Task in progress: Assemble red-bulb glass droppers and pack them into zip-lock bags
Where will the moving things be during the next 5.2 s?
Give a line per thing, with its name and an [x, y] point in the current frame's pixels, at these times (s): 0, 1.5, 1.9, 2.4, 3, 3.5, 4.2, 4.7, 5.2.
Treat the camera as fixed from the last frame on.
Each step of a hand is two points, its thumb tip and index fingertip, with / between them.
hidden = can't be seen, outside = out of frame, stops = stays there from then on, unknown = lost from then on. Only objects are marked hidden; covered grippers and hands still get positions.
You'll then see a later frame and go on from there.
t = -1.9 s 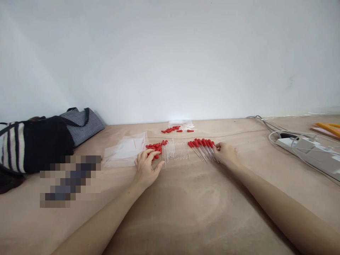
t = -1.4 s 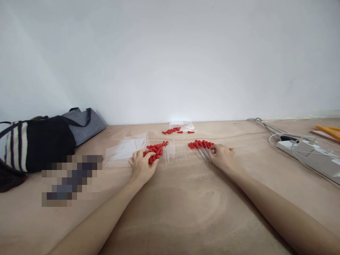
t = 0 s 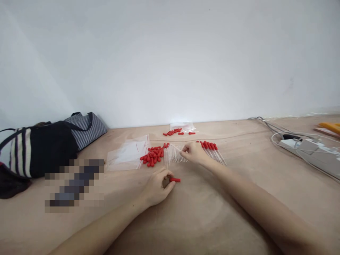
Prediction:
clear glass dropper tube: [178, 150] [189, 178] [188, 177] [187, 179] [188, 178] [187, 176] hidden hidden hidden
left hand: [173, 182]/[175, 179] [178, 178]/[180, 178] [178, 179]/[180, 178] [180, 181]/[182, 180] [183, 180]/[182, 181] [180, 177]/[180, 178] [167, 168]/[167, 161] [160, 162]/[159, 157] [163, 154]/[159, 154]
right hand: [183, 153]/[184, 157] [194, 176]/[196, 180] [192, 180]/[191, 183] [195, 177]/[191, 181] [191, 178]/[188, 179] [193, 175]/[191, 177] [201, 151]/[203, 157] [191, 151]/[194, 154] [190, 151]/[192, 154]

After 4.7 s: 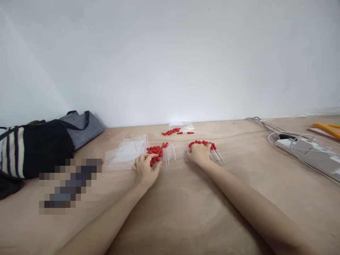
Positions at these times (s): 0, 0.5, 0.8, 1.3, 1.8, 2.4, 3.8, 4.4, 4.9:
red rubber bulb: hidden hidden [159, 150] [175, 165] [176, 170] [176, 171] [179, 179] [206, 149] hidden
clear glass dropper tube: hidden hidden [192, 148] [199, 161] [190, 168] [187, 171] [187, 178] [212, 157] hidden
left hand: [159, 161]/[158, 157] [162, 153]/[158, 153] [162, 152]/[157, 155] [173, 167]/[172, 169] [177, 172]/[181, 170] [179, 172]/[181, 173] [184, 180]/[184, 181] [173, 170]/[173, 160] [170, 170]/[171, 166]
right hand: [189, 151]/[192, 153] [189, 150]/[191, 153] [193, 148]/[196, 155] [203, 164]/[196, 161] [196, 170]/[190, 169] [193, 174]/[186, 173] [191, 177]/[185, 181] [205, 152]/[204, 154] [204, 149]/[203, 150]

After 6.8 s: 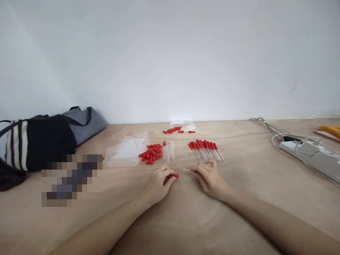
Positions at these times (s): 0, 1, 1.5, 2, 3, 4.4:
clear glass dropper tube: [190, 171] [185, 178] [185, 181] [188, 177] hidden hidden
red rubber bulb: [164, 143] [164, 143] [164, 143] [164, 143] [164, 143] [175, 174]
left hand: [174, 177]/[178, 177] [179, 180]/[180, 180] [180, 182]/[181, 184] [178, 178]/[179, 170] [165, 145]/[162, 146] [177, 178]/[179, 176]
right hand: [198, 174]/[191, 174] [197, 179]/[184, 178] [193, 181]/[183, 183] [193, 177]/[192, 180] [193, 148]/[195, 153] [193, 177]/[190, 178]

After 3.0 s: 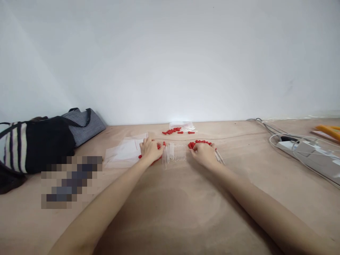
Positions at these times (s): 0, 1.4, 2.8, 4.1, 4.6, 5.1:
red rubber bulb: [164, 144] [175, 175] [177, 180] [203, 150] hidden hidden
clear glass dropper tube: hidden [187, 176] [185, 180] [208, 157] hidden hidden
left hand: [165, 146]/[162, 147] [177, 178]/[180, 177] [180, 181]/[181, 184] [171, 172]/[172, 161] [168, 171]/[169, 166] [164, 168]/[165, 163]
right hand: [193, 149]/[195, 153] [193, 177]/[190, 179] [191, 178]/[186, 181] [201, 153]/[199, 154] [196, 149]/[199, 148] [194, 149]/[196, 148]

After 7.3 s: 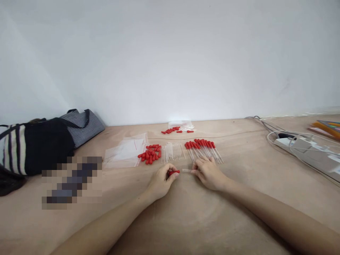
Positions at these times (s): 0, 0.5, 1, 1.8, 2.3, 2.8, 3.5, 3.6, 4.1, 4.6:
red rubber bulb: [175, 172] [174, 171] [175, 172] [177, 177] [175, 177] [179, 176] [202, 144] [201, 144] hidden hidden
left hand: [177, 174]/[176, 173] [177, 173]/[178, 173] [177, 174]/[178, 176] [181, 178]/[183, 178] [180, 179]/[181, 169] [181, 178]/[183, 181] [156, 160]/[154, 151] [151, 160]/[150, 151] [150, 152]/[152, 147] [148, 151]/[149, 151]
right hand: [193, 170]/[195, 173] [192, 172]/[187, 173] [190, 175]/[186, 176] [189, 175]/[186, 179] [189, 175]/[185, 180] [187, 178]/[184, 182] [202, 148]/[202, 147] [202, 148]/[201, 148] [189, 147]/[191, 150] [184, 150]/[183, 151]

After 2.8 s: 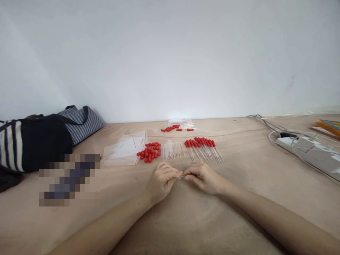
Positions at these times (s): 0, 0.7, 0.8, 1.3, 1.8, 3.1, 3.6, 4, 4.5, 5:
red rubber bulb: [178, 175] [201, 143] [201, 143] hidden hidden hidden hidden hidden hidden hidden
red rubber bulb: hidden hidden hidden hidden [142, 152] [173, 169] [173, 169] [173, 174] [174, 177] [174, 178]
clear glass dropper tube: hidden hidden hidden hidden hidden [189, 169] [185, 170] [184, 172] [183, 175] [183, 175]
left hand: [180, 177]/[182, 180] [155, 159]/[153, 150] [150, 158]/[149, 150] [149, 150]/[150, 146] [147, 150]/[148, 149] [174, 172]/[175, 171] [175, 172]/[177, 171] [177, 174]/[177, 175] [180, 177]/[180, 179] [181, 177]/[179, 180]
right hand: [186, 177]/[182, 181] [202, 146]/[201, 146] [201, 147]/[201, 147] [188, 145]/[190, 148] [183, 149]/[183, 150] [195, 170]/[194, 173] [191, 172]/[184, 172] [189, 173]/[184, 174] [187, 175]/[183, 178] [186, 175]/[183, 180]

